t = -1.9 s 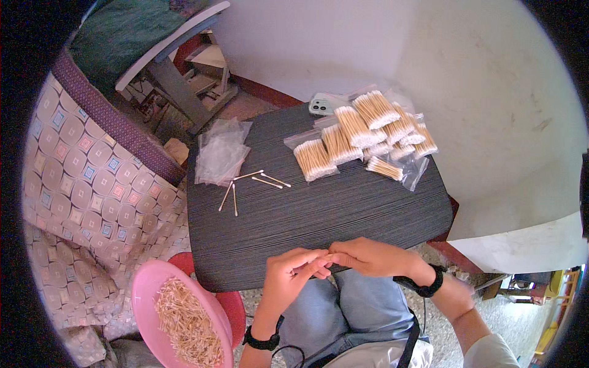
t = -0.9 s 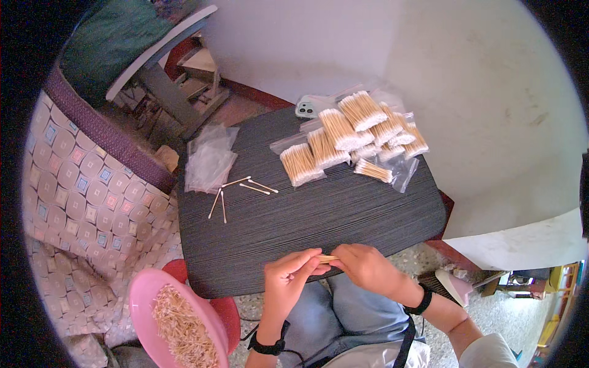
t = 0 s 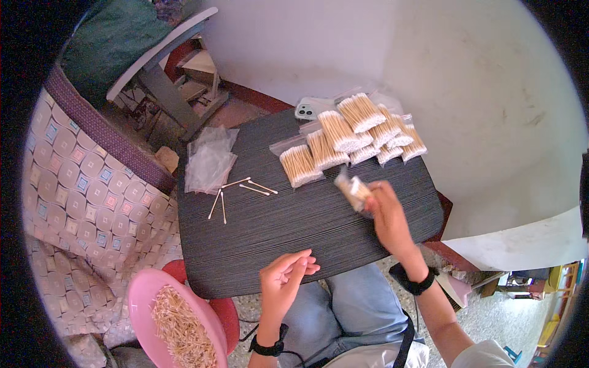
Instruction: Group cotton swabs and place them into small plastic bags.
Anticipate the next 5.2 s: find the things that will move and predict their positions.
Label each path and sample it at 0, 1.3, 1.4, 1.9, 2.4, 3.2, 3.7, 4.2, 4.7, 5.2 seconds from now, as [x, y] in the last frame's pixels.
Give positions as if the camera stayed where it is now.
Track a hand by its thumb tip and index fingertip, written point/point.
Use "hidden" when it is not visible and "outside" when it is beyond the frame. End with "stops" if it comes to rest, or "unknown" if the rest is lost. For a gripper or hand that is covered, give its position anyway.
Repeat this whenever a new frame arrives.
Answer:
small aligned bundle of cotton swabs: [361, 190] [375, 229] [377, 226] [367, 214] hidden hidden hidden hidden hidden hidden
partly filled clear bag of cotton swabs: [352, 190] [340, 203] [342, 200] [347, 204] [351, 204] [335, 215] [340, 219] [339, 221] [326, 225] [321, 223]
left hand: [305, 260]/[310, 249] [359, 226]/[356, 219] [360, 227]/[357, 220] [366, 232]/[364, 223] [356, 210]/[359, 181] [341, 214]/[345, 200] [336, 213]/[339, 203] [330, 217]/[334, 206] [316, 243]/[314, 215] [314, 237]/[314, 222]
right hand: [369, 198]/[368, 197] [382, 236]/[386, 240] [384, 232]/[388, 237] [377, 221]/[378, 225] [369, 219]/[372, 219] [358, 218]/[359, 211] [352, 227]/[351, 219] [345, 238]/[347, 225] [348, 234]/[349, 224] [338, 230]/[336, 218]

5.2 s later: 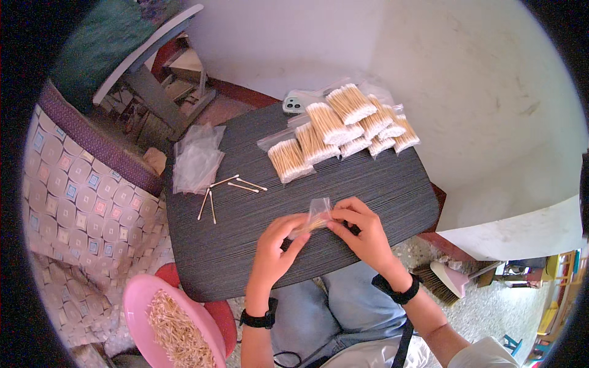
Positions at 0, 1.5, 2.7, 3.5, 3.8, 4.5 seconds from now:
partly filled clear bag of cotton swabs: [313, 219] [311, 221] [300, 230] stops
left hand: [307, 234]/[306, 218] [294, 222]/[298, 217] [280, 221]/[287, 220] [280, 221]/[286, 217] [280, 220]/[285, 216] [274, 221]/[283, 219]
right hand: [331, 226]/[328, 213] [331, 220]/[333, 215] [315, 242]/[309, 222] [314, 241]/[312, 226] [312, 240]/[310, 225] [313, 235]/[309, 225]

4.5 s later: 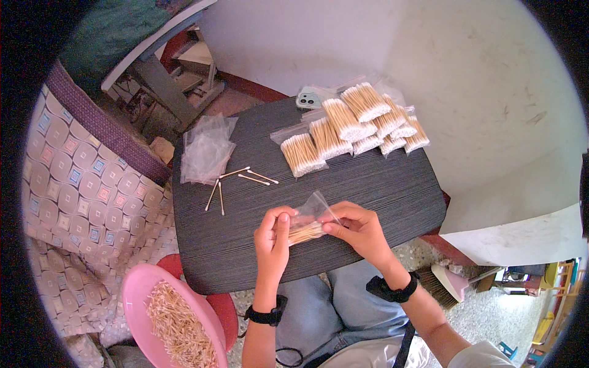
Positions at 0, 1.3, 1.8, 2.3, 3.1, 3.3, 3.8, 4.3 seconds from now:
partly filled clear bag of cotton swabs: [310, 221] [308, 243] [306, 234] [310, 231] [315, 230] [313, 226] [320, 219] [317, 221]
left hand: [285, 214]/[293, 213] [313, 237]/[312, 227] [312, 233]/[310, 222] [297, 231]/[296, 225] [303, 231]/[300, 223] [298, 230]/[294, 218] [291, 227]/[284, 206] [300, 230]/[297, 213]
right hand: [323, 230]/[319, 220] [322, 233]/[318, 226] [319, 231]/[310, 213] [324, 225]/[314, 216] [324, 226]/[321, 221] [326, 228]/[323, 220] [329, 216]/[331, 215] [324, 227]/[319, 217]

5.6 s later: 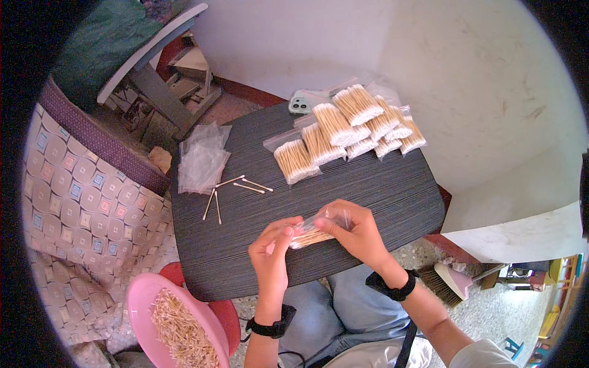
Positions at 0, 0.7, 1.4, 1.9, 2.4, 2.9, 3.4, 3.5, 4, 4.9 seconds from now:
partly filled clear bag of cotton swabs: [317, 230] [316, 235] [316, 225] [316, 222] [316, 224] [317, 222] [349, 191] [370, 172] [379, 163] [379, 163]
left hand: [290, 228]/[297, 230] [298, 234]/[299, 229] [303, 240]/[298, 228] [294, 233]/[292, 220] [294, 236]/[293, 223] [291, 224]/[295, 221] [270, 218]/[276, 211] [262, 227]/[268, 220] [244, 245]/[247, 240] [219, 359]/[201, 335]
right hand: [316, 224]/[317, 222] [307, 241]/[307, 236] [317, 234]/[312, 227] [327, 219]/[319, 211] [327, 228]/[320, 213] [330, 217]/[327, 211] [368, 180]/[366, 179] [384, 167]/[382, 164] [394, 169]/[406, 153] [343, 214]/[335, 213]

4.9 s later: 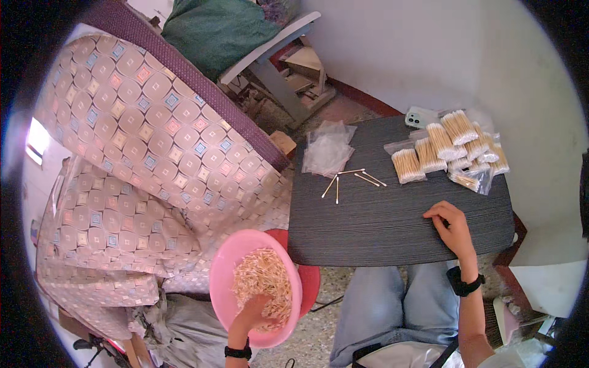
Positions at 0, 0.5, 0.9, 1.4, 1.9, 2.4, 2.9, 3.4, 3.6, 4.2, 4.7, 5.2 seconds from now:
handful of loose cotton swabs: hidden [270, 302] [255, 293] [248, 284] [238, 267] [354, 223] [386, 206] [379, 197] stops
left hand: [277, 322]/[271, 297] [278, 315]/[274, 301] [262, 293]/[257, 295] [256, 279]/[250, 287] [241, 257]/[240, 266] [353, 208]/[346, 215] [386, 196]/[376, 187] [388, 229]/[383, 201] [381, 221]/[370, 193] [377, 212]/[362, 185] [376, 214]/[361, 188] unknown

